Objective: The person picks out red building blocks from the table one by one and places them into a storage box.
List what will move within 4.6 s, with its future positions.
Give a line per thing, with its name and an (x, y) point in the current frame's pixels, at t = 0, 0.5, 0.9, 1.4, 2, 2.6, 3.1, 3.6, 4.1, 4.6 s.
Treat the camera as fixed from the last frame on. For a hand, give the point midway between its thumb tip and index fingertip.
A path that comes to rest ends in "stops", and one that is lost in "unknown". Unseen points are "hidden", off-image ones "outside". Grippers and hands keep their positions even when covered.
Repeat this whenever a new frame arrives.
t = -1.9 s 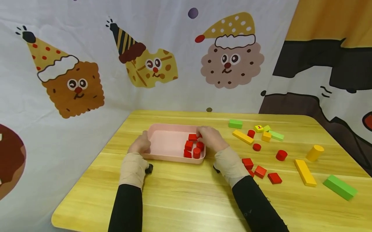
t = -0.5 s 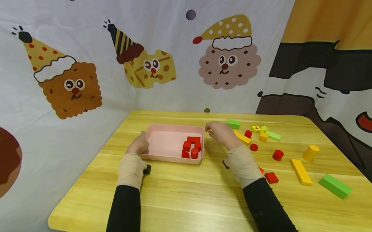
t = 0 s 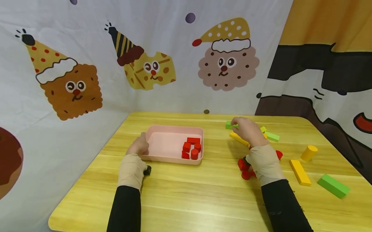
small red cylinder: (247, 135) (247, 135) (247, 134) (247, 134) (246, 126) (237, 123) (215, 127) (197, 133) (183, 141) (176, 151)
right hand: (234, 127) (247, 130) (247, 133) (247, 134) (246, 125) (236, 123) (215, 127) (197, 135) (185, 144) (177, 153)

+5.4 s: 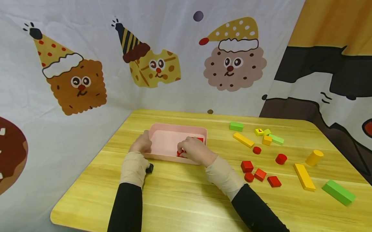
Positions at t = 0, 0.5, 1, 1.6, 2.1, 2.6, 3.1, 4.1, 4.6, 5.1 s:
flat red round block: (257, 150) (257, 150) (257, 150) (257, 150) (257, 150) (257, 150) (257, 151) (256, 147) (253, 141) (236, 138)
right hand: (181, 156) (185, 151) (192, 148) (221, 137) (249, 137) (257, 146) (256, 150) (257, 149) (253, 144) (236, 141)

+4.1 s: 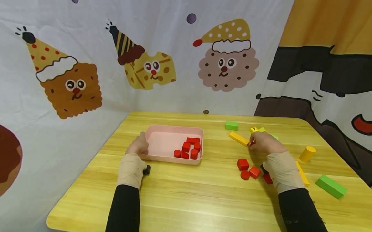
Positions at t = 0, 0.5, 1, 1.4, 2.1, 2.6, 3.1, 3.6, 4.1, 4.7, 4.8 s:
flat red round block: (251, 145) (248, 139) (232, 137) (219, 137) (189, 138) (178, 141) (176, 147) stops
right hand: (252, 147) (248, 142) (231, 140) (218, 139) (188, 141) (176, 144) (177, 148) (177, 147) (189, 140) (221, 148) (225, 150)

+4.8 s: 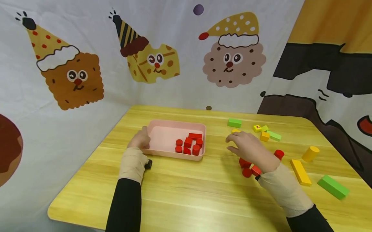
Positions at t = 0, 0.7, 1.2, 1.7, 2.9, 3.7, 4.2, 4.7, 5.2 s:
red cube block: (244, 163) (244, 163) (244, 160) (240, 156) (201, 139) (179, 140) (171, 144) (169, 147) (168, 148)
right hand: (228, 148) (246, 161) (246, 164) (240, 158) (200, 143) (180, 144) (171, 147) (169, 150) (168, 150)

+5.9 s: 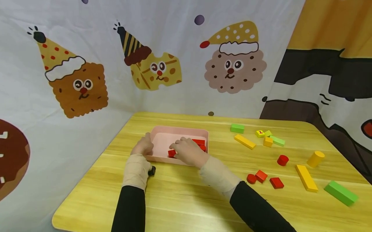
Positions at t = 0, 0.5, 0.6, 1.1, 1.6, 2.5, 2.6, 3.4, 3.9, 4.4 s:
small red square block: (261, 176) (261, 176) (261, 176) (261, 176) (261, 176) (260, 175) (261, 174) (259, 168) (243, 160) (220, 155)
right hand: (173, 154) (189, 154) (195, 155) (226, 155) (251, 165) (260, 178) (260, 177) (259, 171) (243, 163) (220, 157)

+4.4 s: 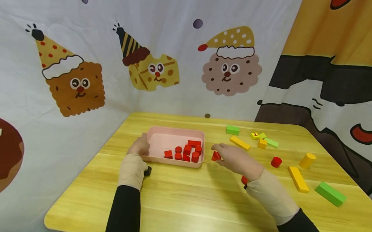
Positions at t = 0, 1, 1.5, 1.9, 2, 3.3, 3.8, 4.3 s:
small red square block: (216, 156) (187, 149) (177, 149) (172, 148) stops
right hand: (216, 158) (188, 153) (180, 152) (174, 151) (173, 151) (187, 148) (201, 155) (227, 159)

